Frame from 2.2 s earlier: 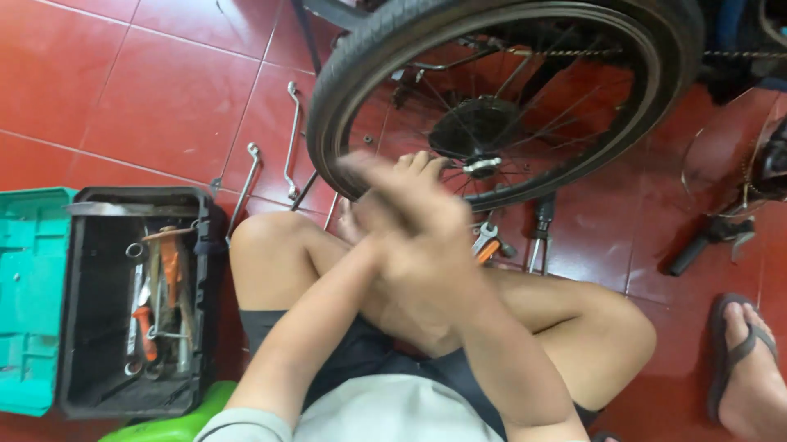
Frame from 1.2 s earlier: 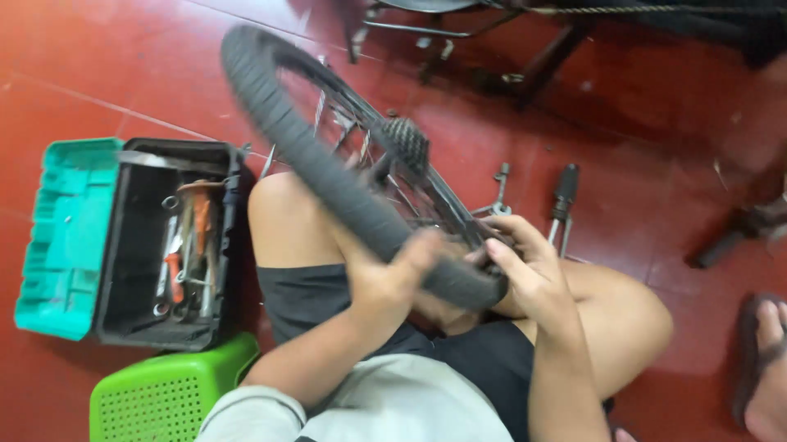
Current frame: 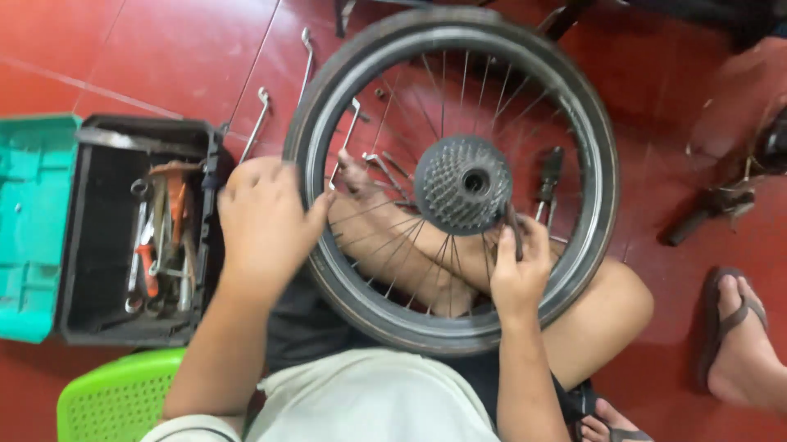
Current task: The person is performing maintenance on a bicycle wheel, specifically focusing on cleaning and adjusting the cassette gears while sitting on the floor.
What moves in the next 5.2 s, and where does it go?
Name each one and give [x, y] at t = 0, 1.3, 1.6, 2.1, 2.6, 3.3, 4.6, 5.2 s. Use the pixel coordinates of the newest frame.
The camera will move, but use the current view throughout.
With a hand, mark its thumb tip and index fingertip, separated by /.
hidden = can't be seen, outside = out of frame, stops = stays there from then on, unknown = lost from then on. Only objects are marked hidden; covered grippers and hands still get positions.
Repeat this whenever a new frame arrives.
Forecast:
bicycle rear wheel with cassette: [451, 182] [448, 182] [447, 182] [447, 190] [450, 187] [449, 187] [443, 191] [437, 204]
dark folded sandpaper strip: [514, 231] [482, 215] [486, 213] [488, 218] [490, 208] [490, 197] stops
left hand: [333, 199]/[296, 177] [453, 142]/[447, 130] [453, 140]/[451, 126] [473, 168]/[479, 147] [475, 176]/[482, 151] [477, 169]/[482, 145] [479, 187]/[488, 170] [469, 217]/[481, 183]
right hand: [503, 226]/[511, 216] [456, 232]/[494, 185] [463, 232]/[493, 191] [489, 228]/[500, 199] [481, 233]/[503, 197] [483, 213]/[496, 187] [491, 206]/[499, 176] [483, 211]/[489, 177]

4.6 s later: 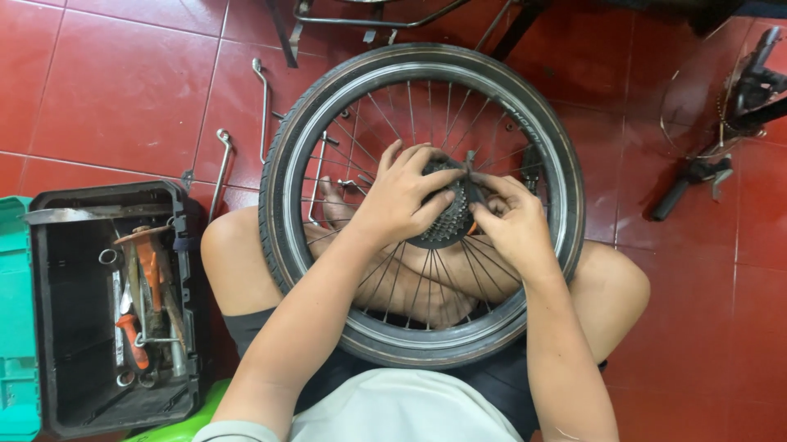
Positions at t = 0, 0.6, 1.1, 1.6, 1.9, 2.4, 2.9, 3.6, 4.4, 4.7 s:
bicycle rear wheel with cassette: [422, 205] [420, 218] [431, 224] [432, 228] [431, 229] [432, 224] [431, 228] [429, 224] stops
left hand: [454, 195]/[459, 175] [453, 225]/[456, 189] [452, 226]/[466, 196] [451, 222]/[467, 199] [449, 222]/[465, 197] [454, 220]/[471, 195] [450, 220]/[462, 191] [454, 220]/[459, 189] [447, 211]/[459, 183] [444, 212]/[460, 187]
right hand: [472, 207]/[473, 177] [466, 214]/[463, 180] [464, 219]/[464, 188] [465, 222]/[464, 190] [474, 216]/[476, 189] [469, 216]/[471, 195] [473, 220]/[473, 200] [476, 216]/[470, 202] [465, 223]/[467, 203] [467, 223]/[467, 203]

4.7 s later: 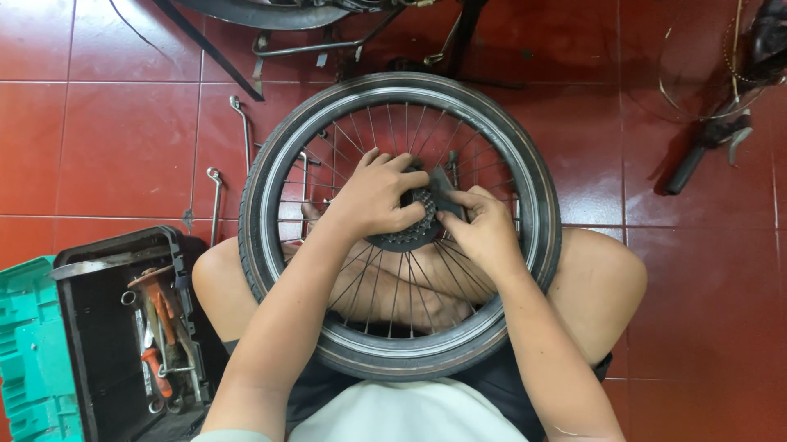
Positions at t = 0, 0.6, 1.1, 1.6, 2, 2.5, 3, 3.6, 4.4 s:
bicycle rear wheel with cassette: [400, 226] [400, 215] [403, 212] [403, 212] [401, 211] [404, 209] [405, 210] [403, 209] [391, 228]
dark folded sandpaper strip: [444, 193] [442, 188] [452, 201] [448, 200] [443, 200] [446, 190] [447, 202] [443, 217] [421, 198]
left hand: [415, 210]/[431, 184] [425, 213]/[425, 181] [431, 217]/[429, 181] [430, 216]/[430, 182] [427, 214]/[429, 182] [434, 208]/[425, 175] [434, 202]/[419, 176] [434, 196]/[413, 176] [418, 160]/[409, 161]
right hand: [444, 219]/[442, 198] [446, 212]/[439, 198] [446, 217]/[444, 193] [441, 218]/[443, 196] [423, 226]/[434, 190] [447, 216]/[445, 186] [433, 231]/[442, 188] [418, 249]/[442, 201] [409, 225]/[423, 212]

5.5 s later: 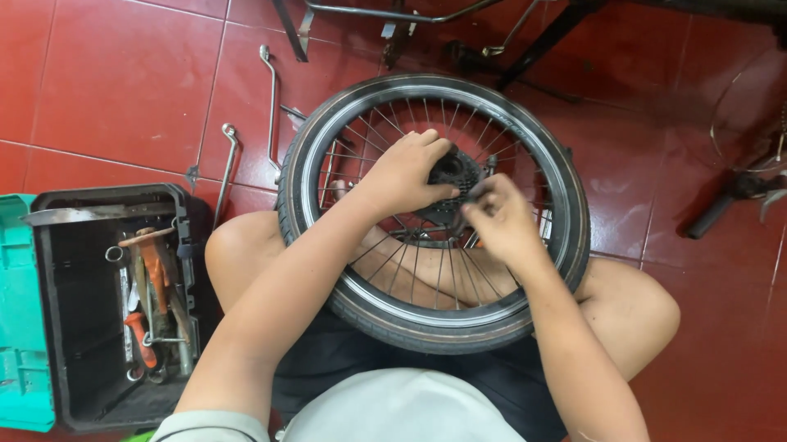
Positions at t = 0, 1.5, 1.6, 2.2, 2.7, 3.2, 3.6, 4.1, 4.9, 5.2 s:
dark folded sandpaper strip: [472, 200] [474, 192] [477, 184] [477, 184] [468, 201] [479, 186] [471, 198] stops
left hand: [455, 199]/[444, 158] [464, 187]/[437, 156] [467, 188]/[438, 157] [455, 187]/[453, 160] [466, 185]/[447, 155] [456, 188]/[461, 149] [464, 188]/[452, 155] [468, 181]/[442, 156] [457, 187]/[460, 154] [463, 183]/[446, 150]
right hand: [468, 211]/[472, 193] [471, 208]/[484, 189] [475, 206]/[487, 190] [473, 204]/[489, 186] [459, 212]/[473, 196] [471, 206]/[488, 191] [467, 205]/[481, 190] [471, 208]/[487, 193] [455, 214]/[471, 198] [459, 213]/[478, 197]

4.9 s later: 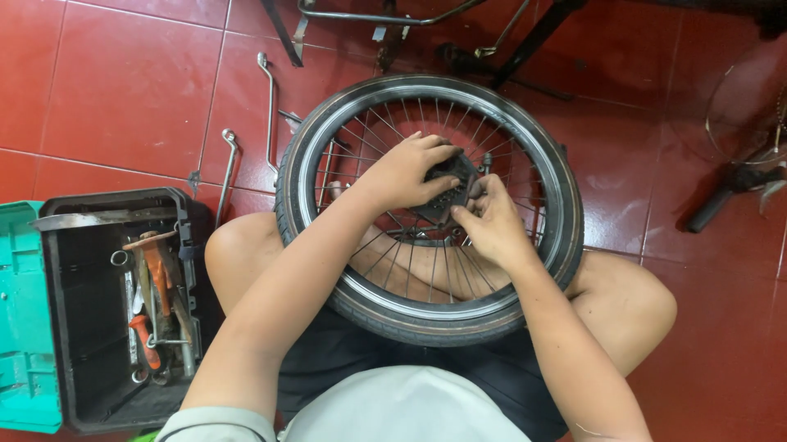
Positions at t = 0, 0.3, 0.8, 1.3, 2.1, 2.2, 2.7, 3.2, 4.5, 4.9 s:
bicycle rear wheel with cassette: [429, 209] [427, 207] [429, 208] [429, 209] [431, 212] [431, 213] [420, 229] [417, 212] [458, 215] [468, 222]
dark folded sandpaper strip: [465, 193] [466, 191] [464, 194] [473, 203] [474, 163] [474, 164] [482, 236] [460, 237] [507, 230] [530, 235]
left hand: [454, 184]/[457, 153] [461, 180]/[443, 149] [467, 178]/[441, 150] [454, 171]/[428, 154] [458, 175]/[435, 150] [460, 175]/[436, 149] [384, 283]/[360, 248] [393, 229]/[381, 216] [455, 279]/[422, 236] [473, 290]/[442, 231]
right hand: [453, 211]/[468, 196] [457, 210]/[475, 194] [454, 208]/[471, 195] [465, 216]/[485, 191] [478, 177]/[482, 157] [478, 179]/[481, 159] [500, 247]/[499, 250] [472, 252]/[476, 250] [522, 240]/[523, 247] [547, 246]/[542, 259]

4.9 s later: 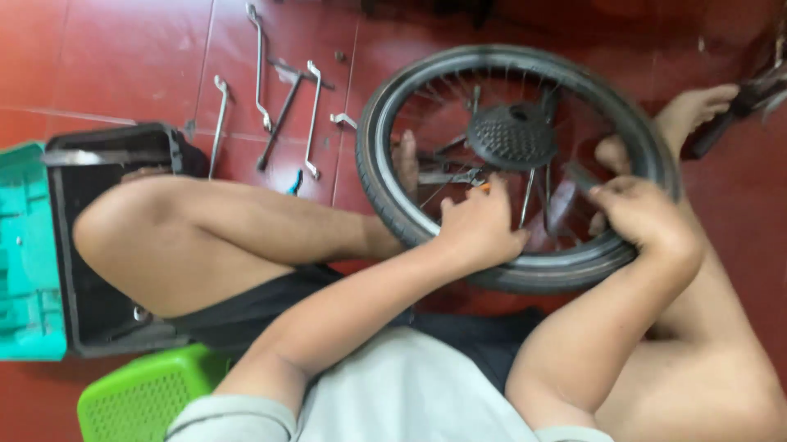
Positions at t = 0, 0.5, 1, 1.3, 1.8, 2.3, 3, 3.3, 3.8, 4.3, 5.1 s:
bicycle rear wheel with cassette: [516, 167] [496, 174] [492, 171] [484, 183] [486, 191] [487, 187] [510, 181] [517, 178] [516, 181] stops
dark folded sandpaper strip: [583, 180] [530, 221] [519, 224] [497, 249] [489, 276] [557, 213] [530, 194] stops
left hand: [520, 234]/[489, 176] [472, 216]/[458, 198] [460, 212]/[450, 193] [439, 221]/[430, 212] [440, 236]/[435, 233] [432, 250]/[433, 248] [487, 229]/[482, 190] [518, 220]/[504, 179] [517, 177]/[520, 162] [503, 184]/[509, 180] [504, 182]/[512, 185]
right hand: [601, 190]/[595, 206] [546, 225]/[549, 247] [527, 236]/[532, 245] [511, 252]/[507, 269] [493, 284]/[493, 279] [571, 220]/[564, 213] [536, 203]/[541, 195] [536, 200]/[541, 192] [534, 199]/[541, 187] [534, 203]/[537, 194] [533, 208]/[536, 198]

